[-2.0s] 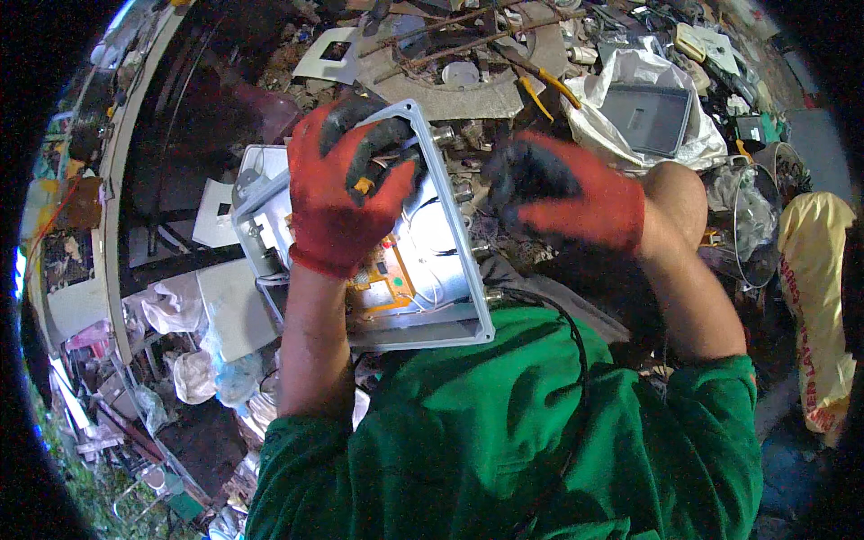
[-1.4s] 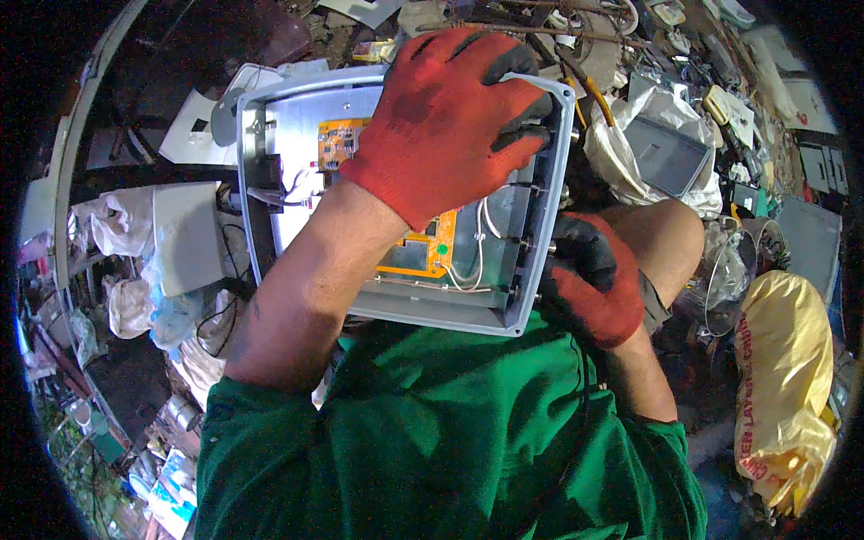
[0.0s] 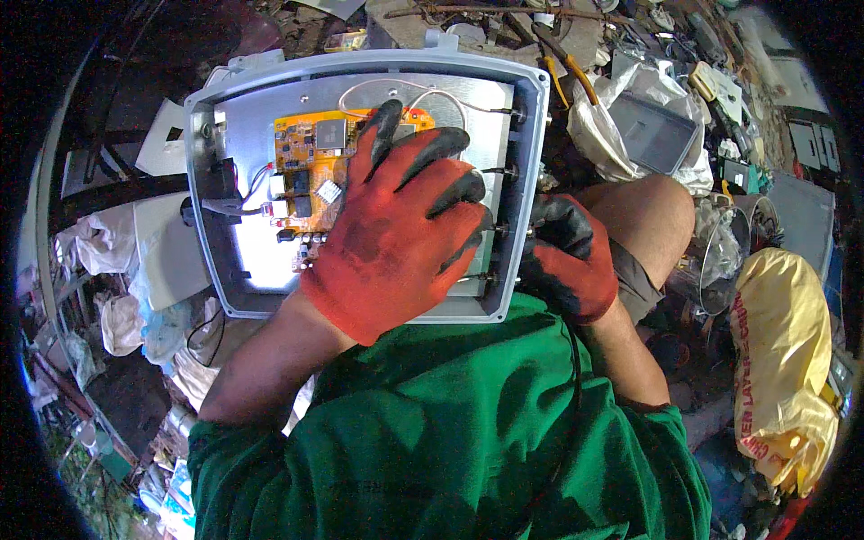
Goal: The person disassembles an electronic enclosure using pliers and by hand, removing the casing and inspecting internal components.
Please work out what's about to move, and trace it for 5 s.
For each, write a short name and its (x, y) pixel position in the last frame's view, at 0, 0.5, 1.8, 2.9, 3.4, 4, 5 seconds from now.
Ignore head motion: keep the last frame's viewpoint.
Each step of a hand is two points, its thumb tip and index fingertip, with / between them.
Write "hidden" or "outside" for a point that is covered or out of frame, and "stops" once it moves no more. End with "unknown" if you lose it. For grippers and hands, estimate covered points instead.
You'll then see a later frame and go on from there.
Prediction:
left hand: (459, 253)/(472, 210) (420, 224)/(445, 138) (436, 207)/(444, 141) (332, 182)/(317, 106) (329, 145)/(317, 84) (361, 126)/(337, 76) (336, 167)/(328, 127)
right hand: (534, 253)/(526, 213) (527, 254)/(521, 216) (545, 213)/(536, 175) (544, 208)/(535, 171) (540, 209)/(531, 173) (537, 207)/(529, 167) (532, 213)/(521, 169)

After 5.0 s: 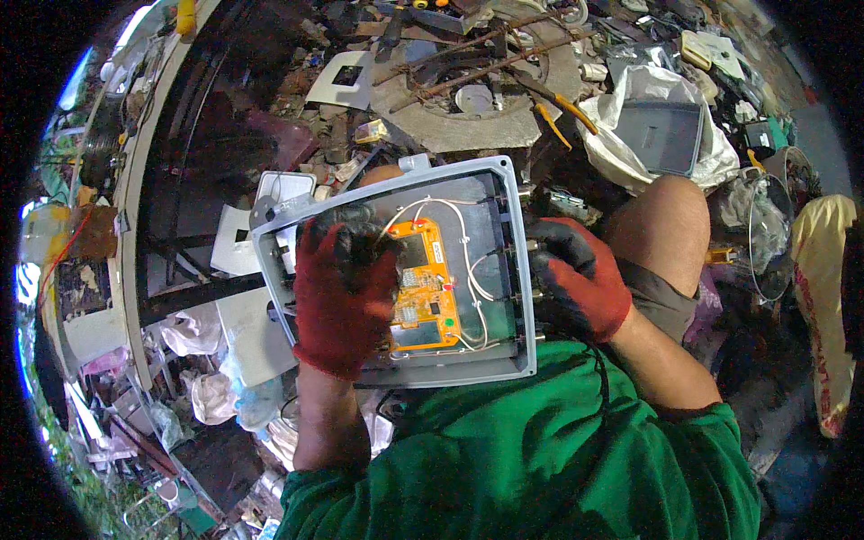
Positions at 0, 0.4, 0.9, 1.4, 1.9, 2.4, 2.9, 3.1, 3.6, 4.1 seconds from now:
left hand: (380, 265)/(365, 236) (348, 235)/(351, 215) (356, 226)/(376, 229) (377, 230)/(380, 229) (374, 232)/(367, 212) (421, 224)/(390, 210) (420, 235)/(387, 205) (428, 238)/(385, 201) (380, 261)/(381, 248) (432, 314)/(425, 244)
right hand: (546, 267)/(531, 230) (548, 268)/(533, 229) (552, 264)/(541, 226) (545, 260)/(535, 226) (545, 256)/(533, 226) (537, 267)/(527, 233) (540, 262)/(527, 229) (542, 260)/(531, 224) (540, 259)/(528, 225) (539, 318)/(541, 267)

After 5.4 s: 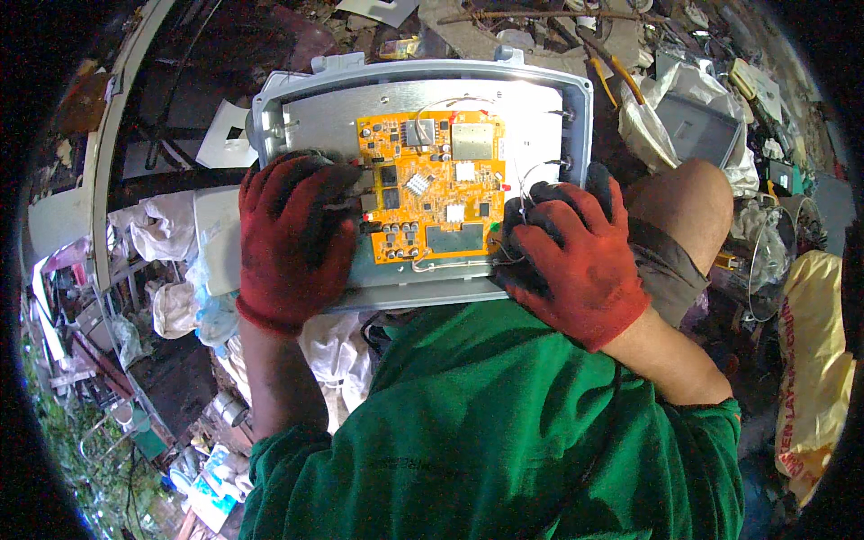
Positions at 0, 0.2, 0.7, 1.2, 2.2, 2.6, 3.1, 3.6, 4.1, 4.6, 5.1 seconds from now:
left hand: (341, 224)/(339, 171) (343, 224)/(341, 170) (356, 234)/(348, 175) (394, 280)/(402, 241) (471, 289)/(491, 251) (472, 277)/(488, 246) (460, 266)/(477, 232) (458, 229)/(482, 210) (390, 201)/(417, 161) (388, 183)/(416, 154) (261, 216)/(334, 134)
right hand: (522, 288)/(523, 239) (524, 279)/(521, 239) (529, 285)/(533, 230) (555, 287)/(548, 248) (584, 250)/(572, 194) (587, 253)/(577, 205) (586, 249)/(579, 197) (554, 282)/(545, 254) (539, 272)/(534, 261) (536, 269)/(531, 255) (533, 299)/(524, 255)

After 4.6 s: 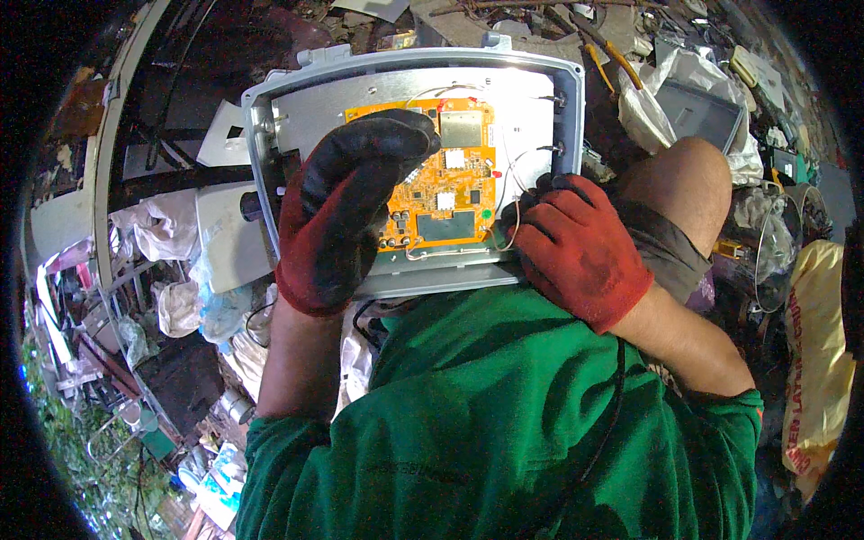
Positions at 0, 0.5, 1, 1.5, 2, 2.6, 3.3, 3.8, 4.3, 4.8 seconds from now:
gray electronics enclosure with orange circuit board: (416, 173) (416, 171) (420, 172) (413, 168) (435, 175) (430, 178) (432, 174) (435, 178) (425, 176) (427, 173)
left hand: (374, 168)/(402, 138) (247, 203)/(316, 120) (226, 197)/(218, 137) (280, 211)/(273, 134) (357, 229)/(358, 186) (359, 231)/(357, 193) (355, 224)/(347, 201) (359, 255)/(354, 241) (351, 207)/(335, 161) (340, 180)/(331, 152)
right hand: (534, 256)/(528, 241) (532, 287)/(521, 241) (527, 289)/(511, 248) (535, 308)/(522, 258) (540, 301)/(536, 262) (540, 294)/(537, 256) (540, 285)/(538, 253) (544, 285)/(541, 249) (535, 284)/(531, 248) (538, 286)/(533, 247)

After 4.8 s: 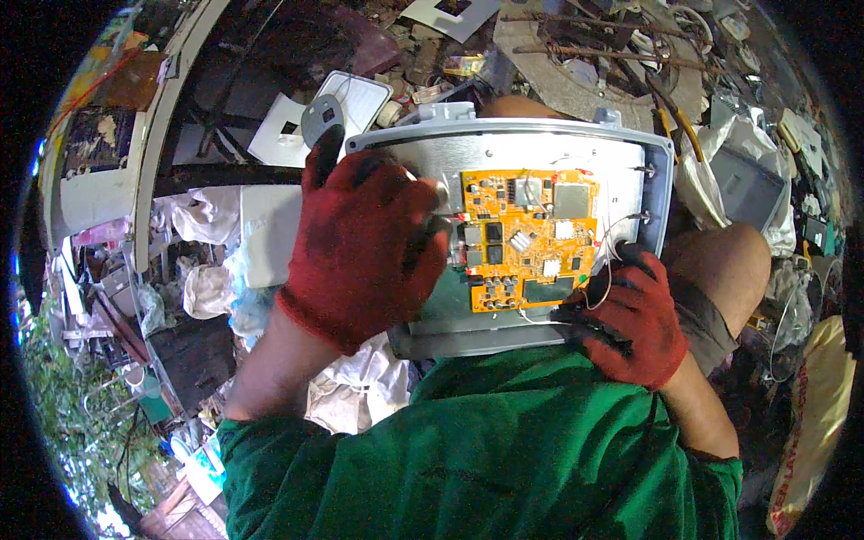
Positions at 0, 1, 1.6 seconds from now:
left hand: (428, 230)/(423, 200) (425, 247)/(415, 215) (426, 293)/(423, 269)

